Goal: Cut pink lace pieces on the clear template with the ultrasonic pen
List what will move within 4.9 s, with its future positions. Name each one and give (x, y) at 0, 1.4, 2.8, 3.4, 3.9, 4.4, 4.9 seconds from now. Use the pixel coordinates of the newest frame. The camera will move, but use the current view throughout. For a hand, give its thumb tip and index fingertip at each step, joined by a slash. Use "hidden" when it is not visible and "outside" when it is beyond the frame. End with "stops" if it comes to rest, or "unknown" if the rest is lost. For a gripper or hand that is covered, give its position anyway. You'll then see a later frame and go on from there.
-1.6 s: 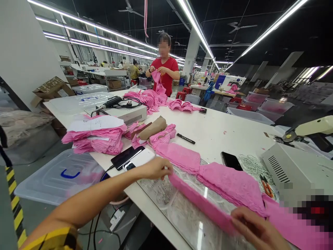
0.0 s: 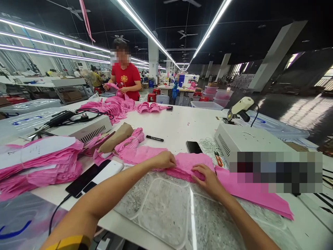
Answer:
pink lace piece: (191, 164) (194, 171) (158, 206) stops
pink lace piece: hidden hidden (193, 167) (195, 166) (194, 167) (195, 165) (199, 164)
right hand: (192, 174)/(190, 171) (213, 173)/(212, 170) (174, 171)/(176, 171) (175, 171)/(179, 173) (177, 169)/(179, 171) (198, 149)/(200, 152) (208, 146)/(210, 150)

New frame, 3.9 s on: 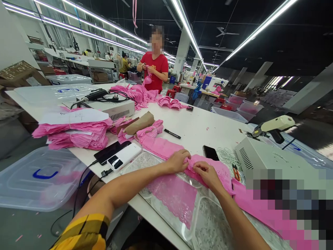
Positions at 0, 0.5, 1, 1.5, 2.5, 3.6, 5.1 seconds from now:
pink lace piece: (211, 170) (217, 170) (228, 172) (233, 172) outside outside outside
left hand: (189, 163)/(191, 160) (192, 164)/(189, 164) (207, 160)/(203, 153) (222, 175)/(214, 163) (221, 220)/(223, 224) (188, 218)/(197, 204) (255, 190)/(251, 185)
right hand: (193, 167)/(194, 169) (222, 154)/(222, 157) (237, 154)/(236, 158) (256, 158)/(254, 161) outside outside (279, 217)/(273, 212)

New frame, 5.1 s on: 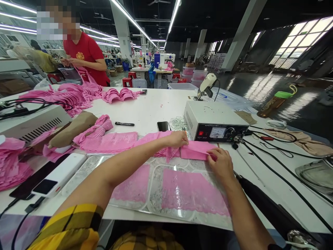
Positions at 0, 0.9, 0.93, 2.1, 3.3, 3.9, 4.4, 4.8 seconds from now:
plain pink fabric piece: (199, 149) (194, 187) (193, 188) (195, 187) (176, 183) (131, 184) (128, 184) (127, 185)
plain pink fabric piece: hidden (193, 190) (193, 190) (196, 190) (176, 196) stops
left hand: (190, 144)/(190, 141) (171, 195)/(169, 202) (171, 195)/(169, 202) (204, 201)/(206, 209) (165, 165)/(167, 163) (113, 178)/(117, 163) (101, 193)/(109, 168) (100, 185)/(109, 170)
right hand: (208, 154)/(206, 152) (219, 205)/(211, 199) (220, 206)/(212, 200) (227, 212)/(223, 204) (190, 187)/(189, 185) (153, 182)/(156, 181) (145, 173)/(149, 171) (149, 184)/(151, 180)

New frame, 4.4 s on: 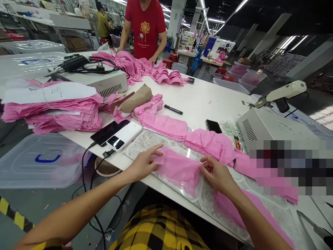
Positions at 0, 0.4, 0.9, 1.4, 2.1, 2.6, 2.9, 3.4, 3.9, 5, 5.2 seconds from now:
plain pink fabric piece: (255, 215) (255, 215) (255, 215) (255, 215) (255, 215) (255, 215) (255, 215) (255, 215) (255, 215) (257, 207) (264, 210)
left hand: (158, 164)/(163, 145) (158, 158)/(164, 147) (152, 156)/(160, 144) (157, 153)/(163, 146) (171, 168)/(175, 163) (169, 176)/(174, 159) (161, 176)/(169, 157) (149, 167)/(156, 158) (149, 164)/(148, 162) (225, 200)/(217, 199) (233, 209)/(234, 203)
right hand: (201, 166)/(201, 164) (205, 178)/(204, 174) (201, 166)/(201, 169) (195, 184)/(195, 189) (199, 167)/(197, 167) (197, 166)/(195, 163) (198, 172)/(195, 164) (196, 188)/(191, 178) (195, 191)/(191, 179) (278, 233)/(274, 222) (289, 240)/(284, 227)

